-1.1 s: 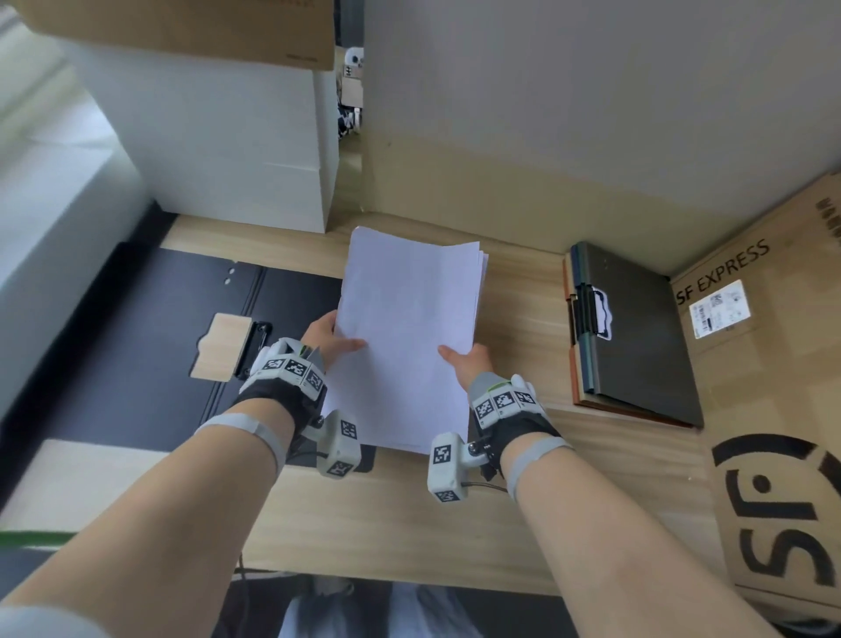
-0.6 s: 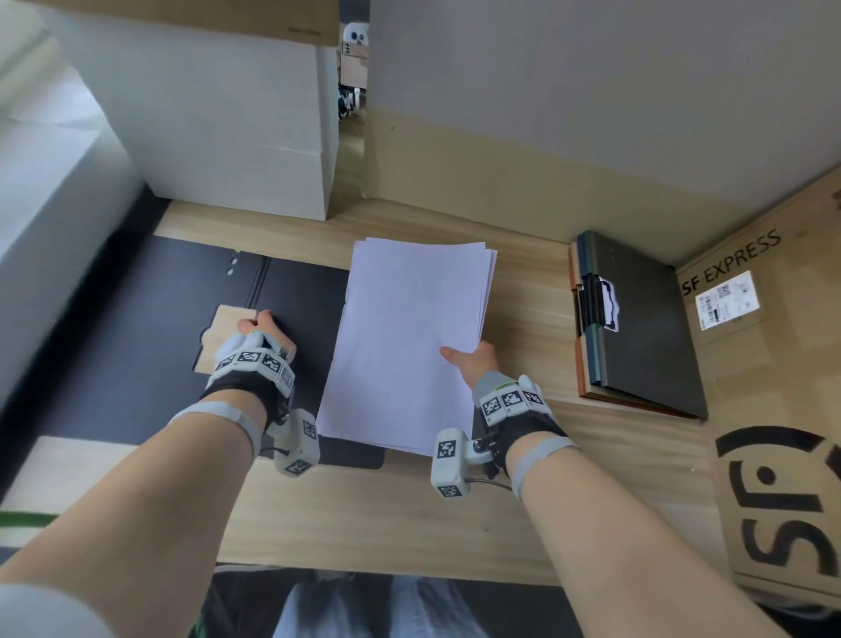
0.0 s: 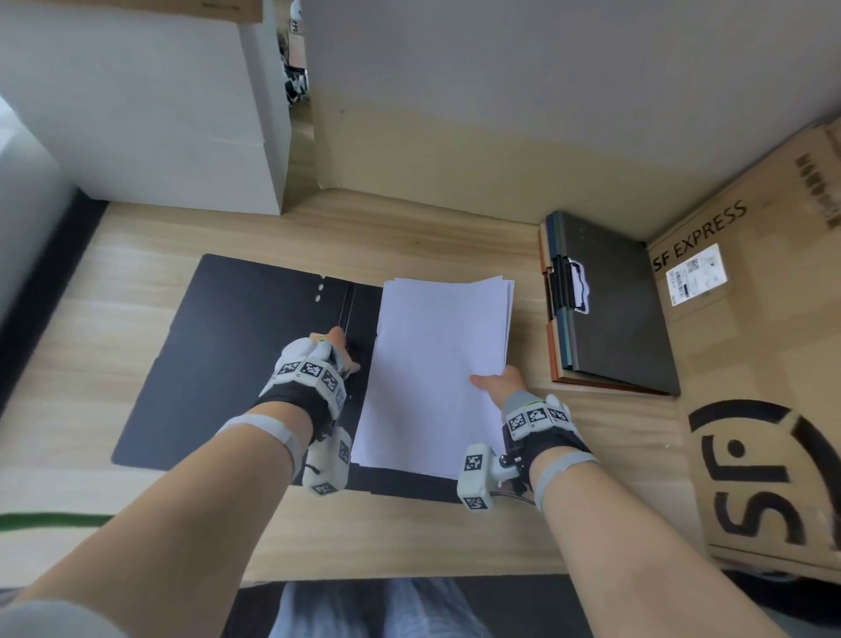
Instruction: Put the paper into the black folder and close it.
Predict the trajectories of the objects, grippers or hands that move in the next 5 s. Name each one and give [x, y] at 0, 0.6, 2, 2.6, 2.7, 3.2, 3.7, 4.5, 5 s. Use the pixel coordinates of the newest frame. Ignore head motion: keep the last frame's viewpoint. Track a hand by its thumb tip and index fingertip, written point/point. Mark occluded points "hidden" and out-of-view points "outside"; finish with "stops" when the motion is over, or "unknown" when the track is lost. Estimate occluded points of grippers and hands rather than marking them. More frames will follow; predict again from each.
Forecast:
stack of white paper: [435, 375] [448, 382] [424, 385] [420, 386] [420, 386] [420, 386] [420, 386] hidden hidden
green clip folder with black interior: [322, 378] [331, 380] [330, 380] [333, 381] [333, 380] [334, 375] [336, 370] [433, 374] [417, 376]
left hand: [351, 369]/[335, 348] [364, 374]/[348, 361] [370, 374]/[348, 357] [260, 355]/[237, 339] [236, 353]/[207, 323] [226, 344]/[194, 328] [184, 319]/[198, 287] [486, 367]/[499, 349] [426, 365]/[450, 336]
right hand: [470, 378]/[501, 374] [480, 393]/[500, 390] [455, 384]/[461, 375] [478, 379]/[489, 362] [482, 379]/[490, 363] [479, 371]/[485, 355] [483, 375]/[486, 359] [523, 376]/[516, 366] [492, 370]/[484, 368]

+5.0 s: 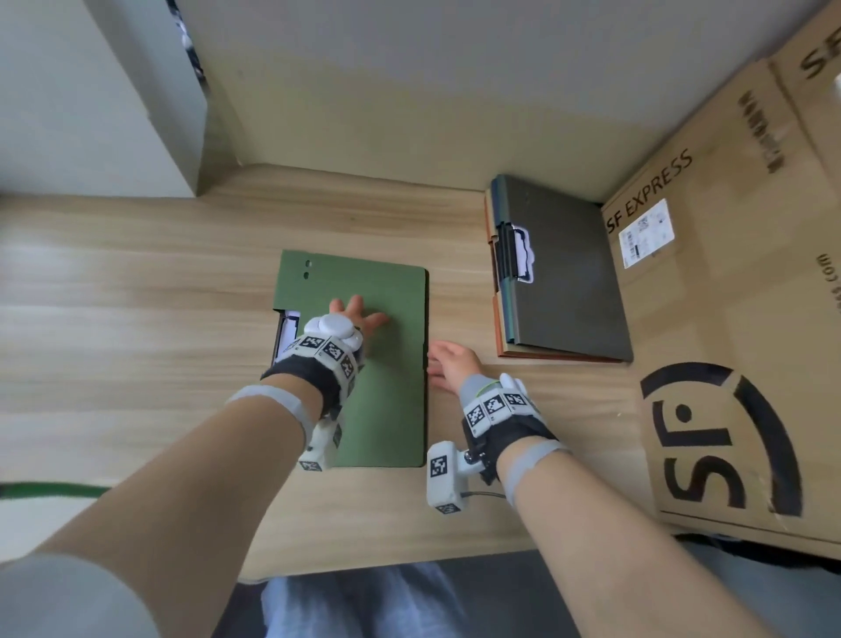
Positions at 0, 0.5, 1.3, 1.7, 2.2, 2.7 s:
green clip folder with black interior: [357, 360] [357, 358] [460, 273] [552, 279] [550, 280] [557, 273]
left hand: [359, 349]/[386, 316] [327, 336]/[305, 292] [406, 258]/[394, 242] [514, 265]/[508, 246] [524, 266]/[512, 247] [524, 261]/[510, 246]
right hand: [432, 349]/[426, 348] [429, 349]/[423, 342] [543, 292]/[549, 266] [631, 292]/[635, 276] [609, 289]/[616, 271] [598, 290]/[592, 273]

